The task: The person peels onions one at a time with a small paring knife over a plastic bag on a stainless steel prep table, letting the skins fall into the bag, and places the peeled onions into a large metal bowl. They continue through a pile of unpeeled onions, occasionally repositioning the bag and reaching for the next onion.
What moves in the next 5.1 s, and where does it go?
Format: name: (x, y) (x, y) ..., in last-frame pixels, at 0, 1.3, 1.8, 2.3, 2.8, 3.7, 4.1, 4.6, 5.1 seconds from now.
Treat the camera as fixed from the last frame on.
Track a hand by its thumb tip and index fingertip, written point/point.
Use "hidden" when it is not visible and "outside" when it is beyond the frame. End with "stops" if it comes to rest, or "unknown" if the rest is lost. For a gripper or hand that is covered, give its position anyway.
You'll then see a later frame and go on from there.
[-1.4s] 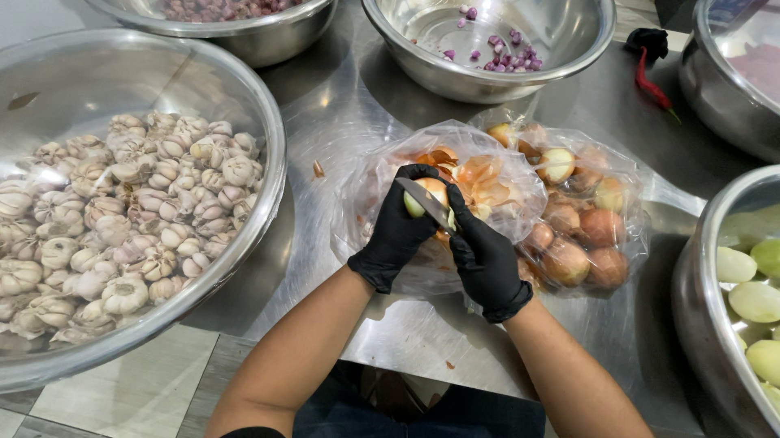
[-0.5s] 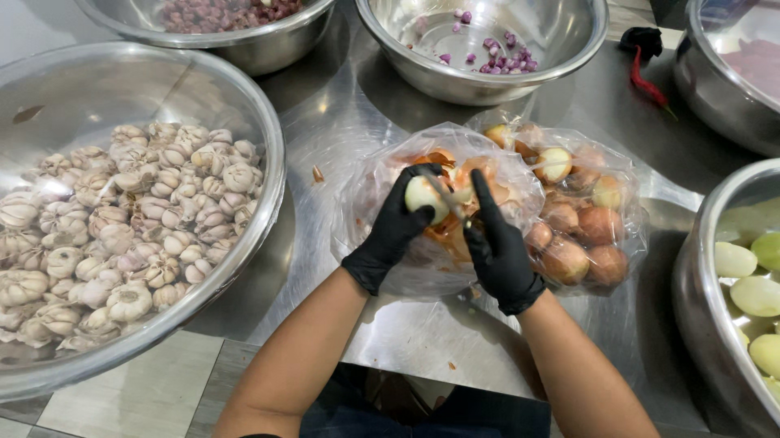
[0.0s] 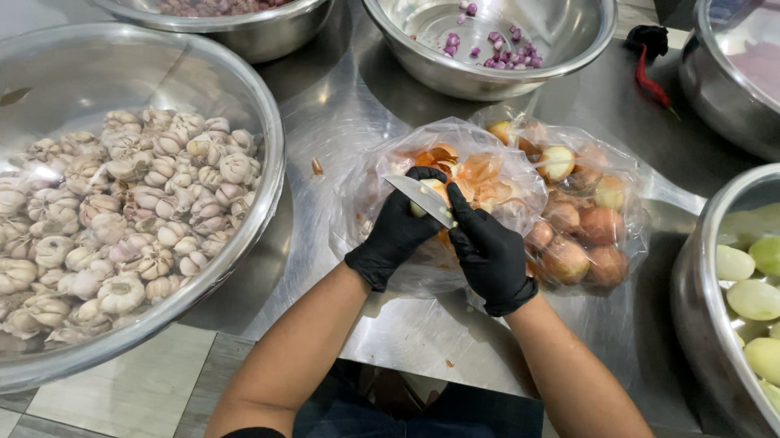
paring knife with red handle: (436, 212) (453, 196) (496, 196) (446, 218) (476, 181) (445, 214) (467, 200) (446, 214) (488, 191)
pale yellow-green onion: (429, 197) (438, 203) (428, 181) (442, 194) (448, 203) (442, 201) (441, 204) (438, 190) (437, 194)
left hand: (448, 218)/(444, 182) (447, 221)/(446, 177) (430, 207)/(423, 157) (458, 225)/(445, 168) (456, 226)/(455, 178) (456, 235)/(450, 184) (451, 225)/(451, 180) (449, 215)/(440, 168) (445, 213)/(433, 166)
right hand: (456, 236)/(454, 194) (463, 220)/(464, 192) (495, 201)/(485, 183) (463, 235)/(467, 178) (485, 216)/(483, 167) (463, 237)/(457, 187) (469, 218)/(465, 192) (460, 235)/(471, 177) (484, 206)/(486, 173)

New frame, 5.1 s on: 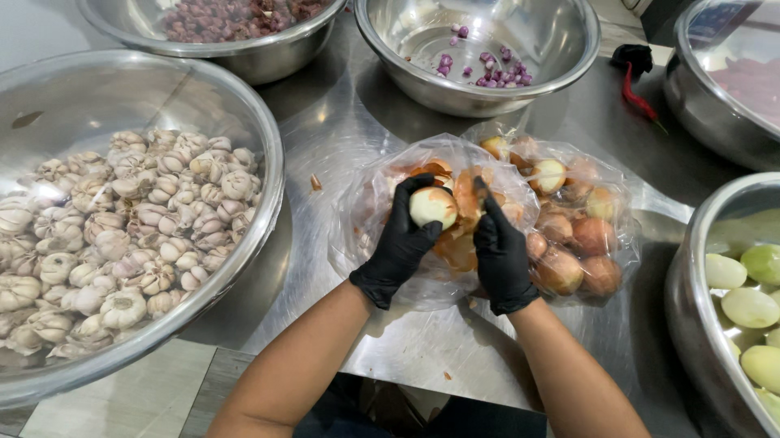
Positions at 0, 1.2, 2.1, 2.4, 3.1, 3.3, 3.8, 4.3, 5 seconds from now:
paring knife with red handle: (483, 204) (450, 222) (441, 218) (480, 200) (448, 216) (466, 198) (440, 235) (436, 229) (445, 232)
left hand: (441, 226)/(428, 181) (436, 231)/(439, 183) (443, 224)/(432, 180) (442, 223)/(437, 177) (449, 223)/(437, 178) (454, 227)/(448, 183) (443, 224)/(438, 181) (451, 239)/(438, 193) (448, 238)/(440, 183)
right hand: (479, 219)/(480, 187) (469, 239)/(472, 190) (455, 242)/(459, 200) (485, 219)/(478, 198) (463, 241)/(467, 193) (474, 225)/(474, 193) (454, 249)/(467, 196) (452, 249)/(455, 196) (465, 248)/(470, 192)

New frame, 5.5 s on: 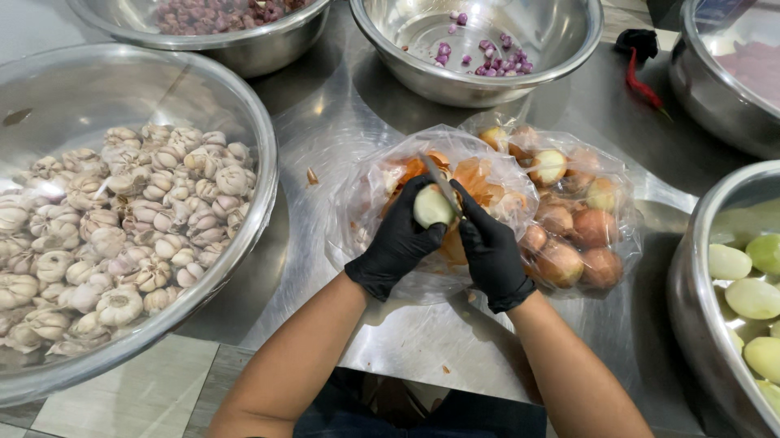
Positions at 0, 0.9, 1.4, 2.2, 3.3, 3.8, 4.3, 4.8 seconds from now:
paring knife with red handle: (450, 197) (447, 205) (492, 192) (440, 226) (443, 214) (450, 220) (443, 212) (488, 197)
left hand: (444, 228)/(438, 179) (437, 210)/(428, 180) (409, 193)/(428, 166) (447, 229)/(432, 158) (452, 229)/(439, 180) (451, 229)/(439, 179) (452, 229)/(438, 177) (424, 217)/(425, 167)
right hand: (462, 224)/(460, 192) (460, 234)/(462, 199) (494, 207)/(491, 184) (461, 247)/(459, 186) (467, 239)/(460, 191) (471, 239)/(468, 186) (466, 239)/(459, 193) (495, 214)/(480, 195)

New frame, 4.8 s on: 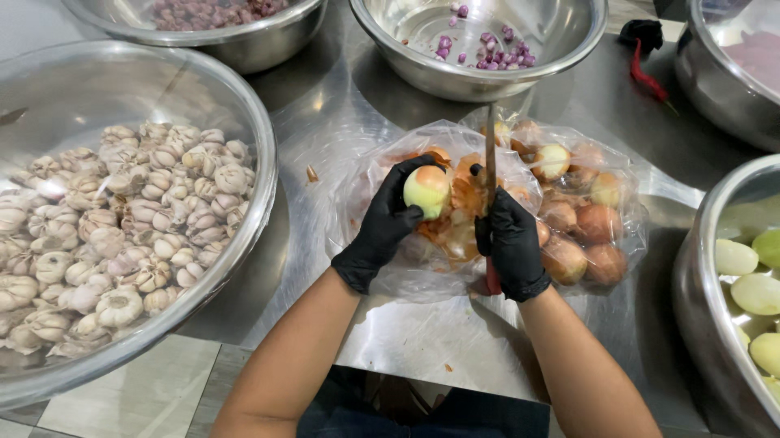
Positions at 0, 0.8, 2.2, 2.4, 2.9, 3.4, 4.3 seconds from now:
paring knife with red handle: (490, 192) (470, 191) (451, 221) (439, 218) (482, 182) (445, 208) (488, 200)
left hand: (425, 214)/(426, 162) (436, 222)/(429, 178) (430, 203)/(438, 180) (430, 203)/(439, 180) (438, 219)/(440, 186) (447, 215)/(438, 175) (435, 219)/(430, 166)
right hand: (497, 209)/(482, 191) (471, 215)/(471, 183) (471, 240)/(477, 184) (461, 242)/(456, 189) (485, 208)/(489, 174) (459, 234)/(460, 189) (501, 224)/(487, 188)

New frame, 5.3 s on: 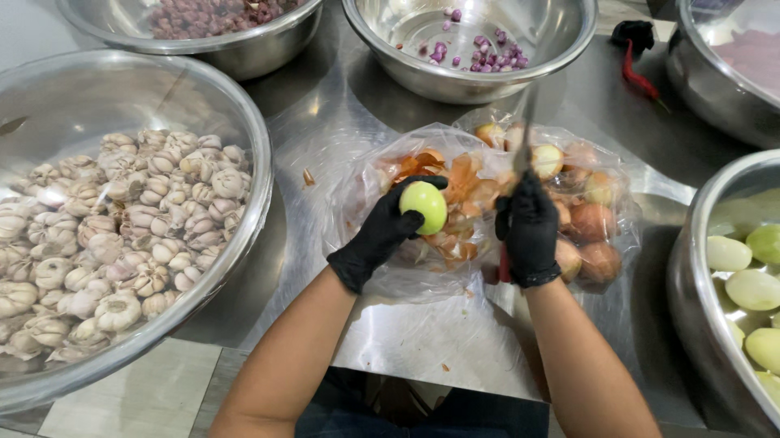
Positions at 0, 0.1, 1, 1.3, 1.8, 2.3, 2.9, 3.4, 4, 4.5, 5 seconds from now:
paring knife with red handle: (522, 168) (493, 183) (445, 207) (456, 185) (415, 219) (405, 223) (420, 226) (415, 225) (417, 220) (422, 209) (428, 206)
pale yellow-green onion: (423, 207) (417, 204) (436, 226) (434, 231) outside outside stops
left hand: (423, 218)/(438, 182) (437, 217)/(434, 184) (451, 251)/(446, 207) (454, 252)/(443, 201) outside (764, 353)/(778, 323) (706, 404)/(708, 362) (677, 433)/(663, 377) (503, 426)/(478, 369) (364, 283)/(319, 256) (338, 243)/(332, 240)
right hand: (518, 186)/(515, 166) (494, 202)/(505, 162) (456, 230)/(451, 194) (467, 213)/(471, 183) (424, 239)/(437, 198) (410, 243)/(425, 200) (412, 242)/(431, 195) (414, 241)/(437, 187) (420, 240)/(440, 187) (428, 231)/(450, 174) (441, 223)/(442, 198)

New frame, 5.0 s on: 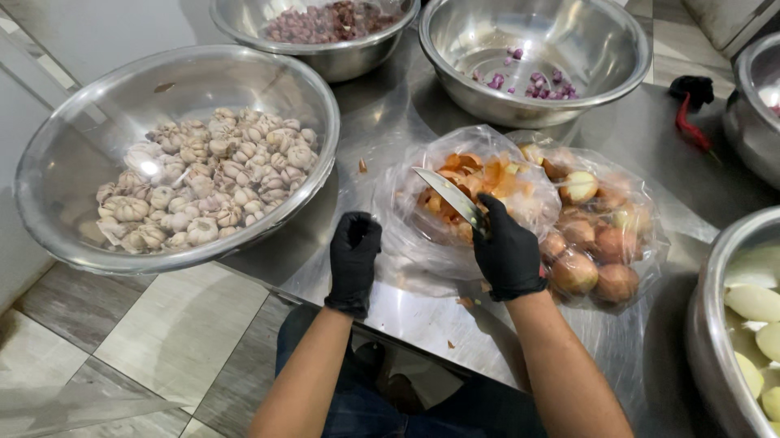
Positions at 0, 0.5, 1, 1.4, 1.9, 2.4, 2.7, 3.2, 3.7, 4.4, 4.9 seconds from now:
paring knife with red handle: (463, 207) (420, 233) (410, 241) (415, 238) (427, 231) (441, 211) (475, 201) (508, 209) (574, 202) (483, 234) (474, 246)
large orange-brown onion: hidden hidden hidden hidden hidden (601, 179) (455, 113) (476, 201) (530, 209) (471, 209) (466, 222)
small brown onion: hidden hidden hidden hidden hidden hidden (475, 141) (477, 163) stops
left hand: (378, 227)/(374, 224) (522, 282)/(525, 266) (582, 224)/(578, 227) (575, 230)/(567, 235) (643, 260)/(661, 258) (626, 204)/(601, 169) (488, 135)/(461, 76) (472, 195)/(489, 178) (477, 232)/(484, 179) (483, 236)/(472, 189) (482, 247)/(479, 207)
right hand: (473, 224)/(477, 201) (448, 247)/(452, 225) (425, 249)/(422, 224) (432, 256)/(433, 227) (441, 251)/(446, 216) (456, 230)/(459, 211) (485, 220)/(487, 204) (482, 222)/(510, 185) (505, 221)/(536, 193) (501, 243)/(504, 198) (487, 248)/(492, 214)

